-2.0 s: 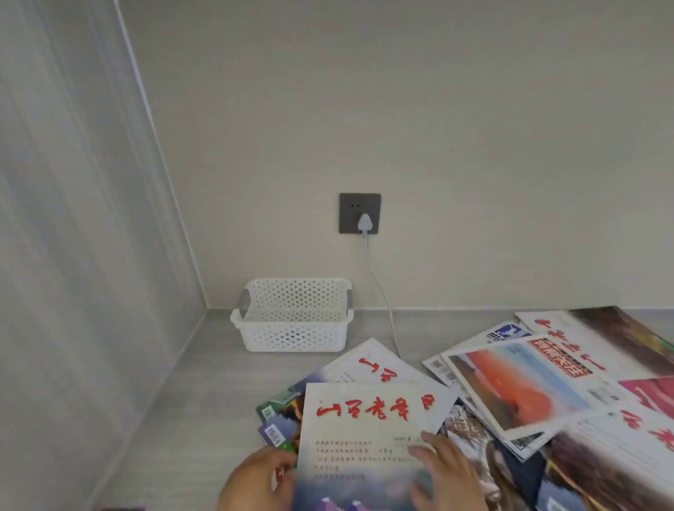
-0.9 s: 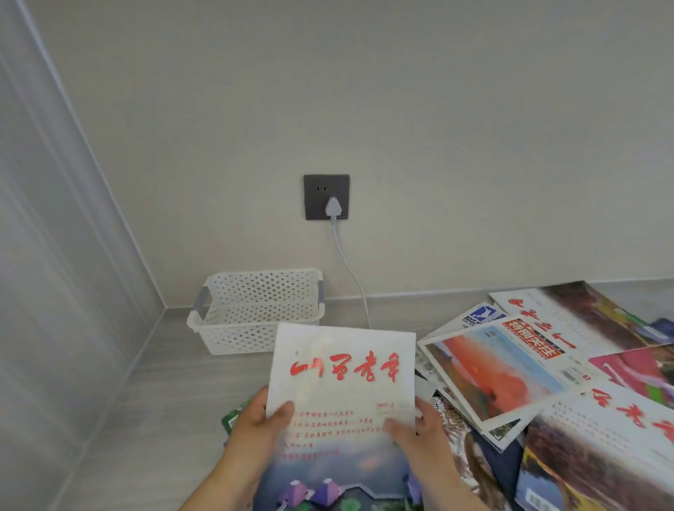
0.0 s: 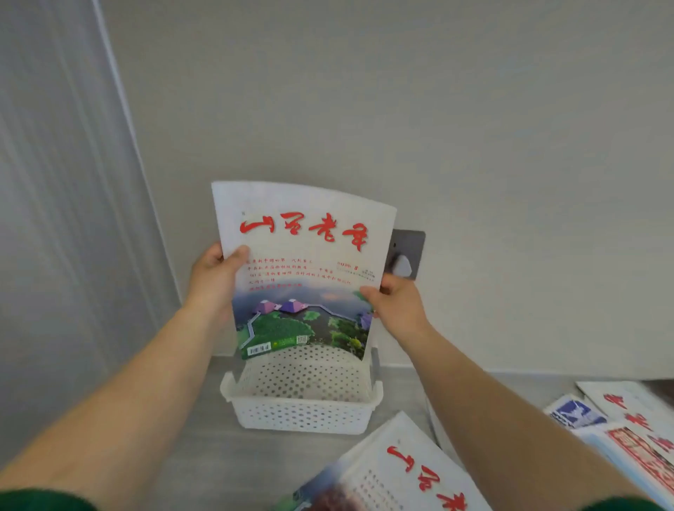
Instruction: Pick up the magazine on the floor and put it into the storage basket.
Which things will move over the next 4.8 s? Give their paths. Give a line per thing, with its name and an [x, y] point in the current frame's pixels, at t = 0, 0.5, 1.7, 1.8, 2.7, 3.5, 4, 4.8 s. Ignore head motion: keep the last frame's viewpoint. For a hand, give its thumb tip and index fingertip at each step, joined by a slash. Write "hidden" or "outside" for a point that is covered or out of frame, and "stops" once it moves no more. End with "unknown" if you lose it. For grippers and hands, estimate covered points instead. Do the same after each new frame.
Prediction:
white magazine with green landscape cover: [305, 276] [312, 323] [315, 310] stops
white magazine with autumn forest cover: [384, 483] [384, 483] [384, 483] [384, 483] outside [404, 464] [327, 278] [317, 316]
left hand: [246, 247]/[251, 241] [265, 269]/[265, 267] [329, 473]/[338, 470] outside/[343, 498] outside/[344, 464] [348, 444]/[353, 435] [260, 283]/[261, 276] [265, 317]/[265, 315]
right hand: [362, 288]/[363, 293] [361, 327]/[354, 326] [430, 500]/[432, 499] outside outside outside [388, 315]/[381, 313] [365, 332]/[361, 336]

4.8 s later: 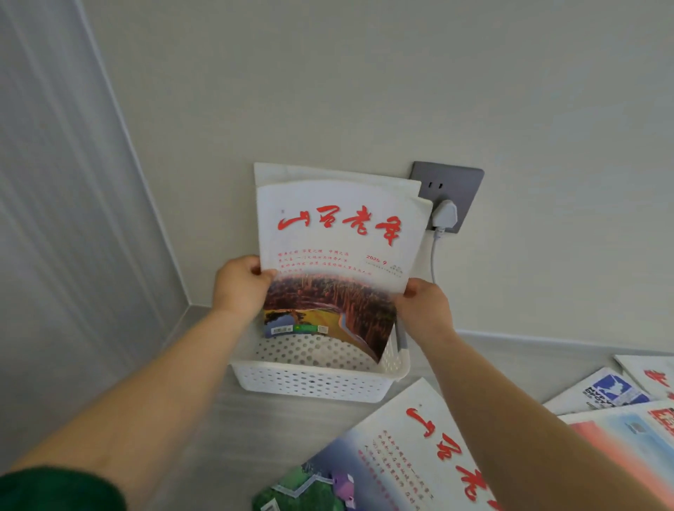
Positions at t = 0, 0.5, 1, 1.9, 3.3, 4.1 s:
white magazine with green landscape cover: [379, 479] [379, 479] [379, 479] outside [331, 278] [329, 261]
left hand: [271, 268]/[270, 265] [271, 249]/[266, 227] [267, 294]/[257, 263] [343, 496]/[347, 481] [254, 267]/[259, 253] [277, 262]/[254, 233]
right hand: [392, 291]/[386, 295] [374, 290]/[385, 259] [395, 310]/[415, 280] outside [394, 309]/[385, 312] [377, 293]/[384, 262]

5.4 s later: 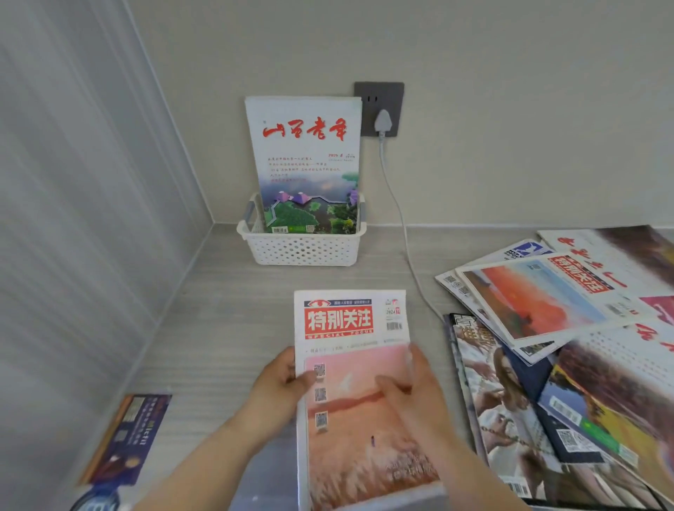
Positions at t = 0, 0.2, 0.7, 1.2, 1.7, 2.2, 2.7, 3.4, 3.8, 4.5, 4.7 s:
Special Focus magazine with pink field cover: [363, 395] [352, 327] [314, 144] [300, 181] [306, 185] [303, 183] [296, 187] stops
Special Focus magazine with red cloud cover: [548, 295] [548, 295] [548, 295] [548, 295] [548, 295] [548, 295] [548, 295] [548, 295] [521, 308] [513, 284] [498, 255]
left hand: [313, 372]/[325, 352] [303, 305]/[315, 285] [260, 126]/[264, 106] [262, 164]/[266, 154] [267, 169]/[263, 155] [268, 171]/[260, 160] [328, 229]/[339, 229] [453, 293]/[459, 293] [496, 278]/[482, 260] [482, 252]/[492, 256] [464, 233]/[475, 234]
right hand: [378, 374]/[403, 337] [400, 327]/[402, 305] [368, 155]/[369, 147] [339, 178]/[336, 175] [337, 195]/[338, 175] [340, 194]/[336, 176] [447, 286]/[446, 268] [545, 328]/[565, 305] [554, 315]/[539, 336] [540, 319]/[574, 298] [537, 277]/[553, 269]

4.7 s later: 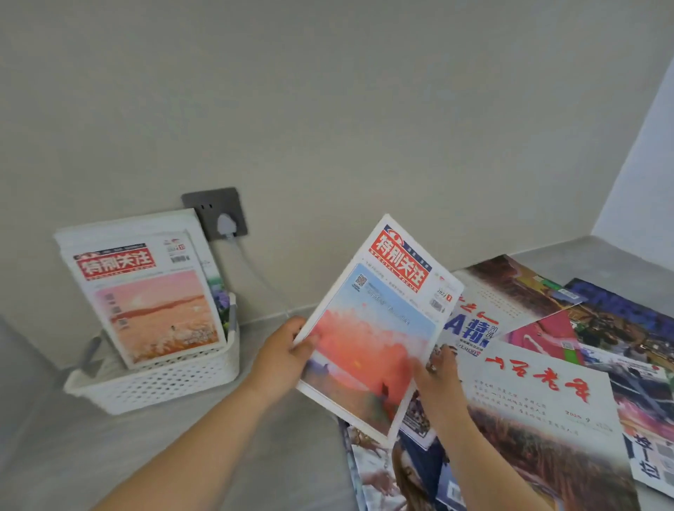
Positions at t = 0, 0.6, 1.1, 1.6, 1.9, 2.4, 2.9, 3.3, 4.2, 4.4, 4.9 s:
Special Focus magazine with red cloud cover: [374, 332] [171, 283] [157, 297] [176, 299] [176, 296] [165, 303] stops
white NBA magazine: [461, 348] [461, 348] [461, 348] [461, 348] [461, 348] [461, 348] [461, 348] [461, 348] [397, 366] [389, 356] [336, 333]
left hand: [318, 331]/[325, 333] [91, 326]/[85, 320] [88, 323]/[90, 314] [96, 313]/[76, 297] [101, 303]/[114, 297] [89, 314]/[73, 305] [255, 412]/[261, 421] [334, 404]/[344, 405] [353, 360]/[345, 351] [344, 355]/[340, 346] [250, 383]/[244, 372]
right hand: [406, 354]/[421, 337] [208, 293]/[195, 285] [190, 297]/[183, 297] [209, 298]/[216, 283] [203, 307]/[206, 287] [214, 310]/[206, 295] [382, 391]/[374, 378] [437, 416]/[450, 385] [436, 416]/[452, 382] [433, 418]/[452, 384] [381, 341]/[376, 326]

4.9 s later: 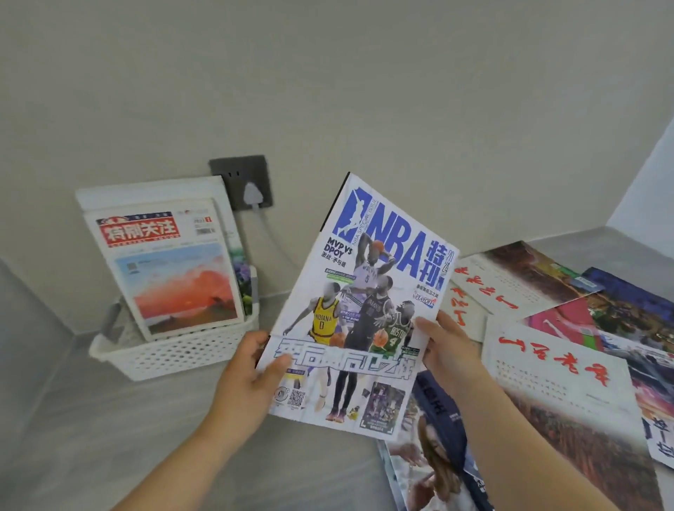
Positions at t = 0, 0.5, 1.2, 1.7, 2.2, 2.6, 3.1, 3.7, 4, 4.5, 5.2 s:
white NBA magazine: [358, 311] [228, 256] [160, 246] [189, 272] [194, 267] [192, 263] stops
white magazine with autumn forest cover: [569, 421] [569, 421] [569, 421] [569, 421] [569, 421] [569, 421] [569, 421] [569, 421] [569, 421] [572, 430] [482, 359]
left hand: [288, 354]/[284, 342] [153, 286]/[145, 268] [100, 281]/[92, 270] [115, 288]/[115, 276] [130, 269]/[121, 247] [128, 267]/[118, 251] [122, 299]/[118, 289] [367, 433]/[377, 454] [490, 466]/[468, 426] [509, 422]/[509, 442] [409, 386]/[425, 389]
right hand: [413, 319]/[409, 304] [273, 238]/[265, 228] [205, 233]/[195, 223] [228, 255]/[215, 245] [220, 255]/[227, 231] [221, 253]/[235, 233] [273, 295]/[276, 276] [535, 423]/[554, 404] [566, 452]/[592, 428] [569, 452]/[592, 427] [518, 378]/[524, 362]

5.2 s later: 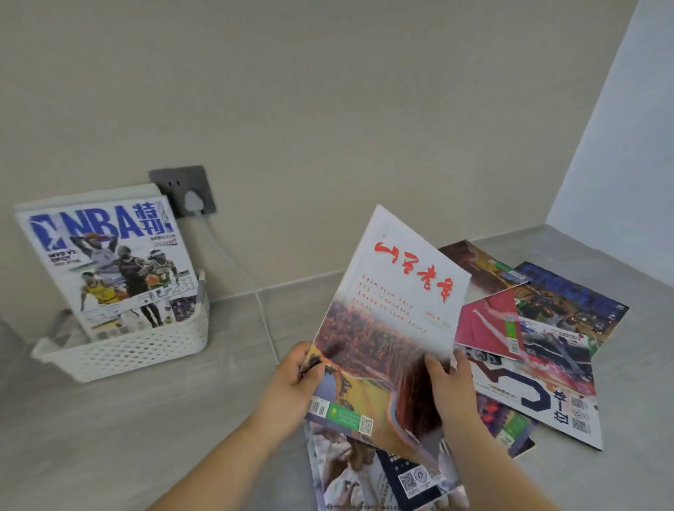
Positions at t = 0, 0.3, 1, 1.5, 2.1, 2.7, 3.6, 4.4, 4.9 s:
white magazine with autumn forest cover: [386, 339] [294, 303] [134, 240] [146, 280] [138, 268] [119, 263] [133, 262] hidden hidden
white magazine with autumn forest cover: [482, 270] [482, 270] [482, 270] [482, 270] [482, 270] [482, 270] [482, 270] [441, 289] [426, 318]
left hand: [318, 366]/[325, 365] [193, 345]/[197, 316] [47, 284]/[40, 280] [63, 302]/[62, 294] [58, 267]/[68, 260] [55, 266]/[69, 267] [307, 386]/[315, 389] [448, 305]/[447, 289] [379, 325]/[394, 311]
right hand: [426, 357]/[436, 344] [314, 322]/[314, 306] [163, 245]/[157, 231] [180, 270]/[177, 263] [165, 257]/[177, 239] [163, 257]/[182, 238] [460, 363]/[458, 351] [477, 334]/[491, 313] [499, 328]/[508, 328]

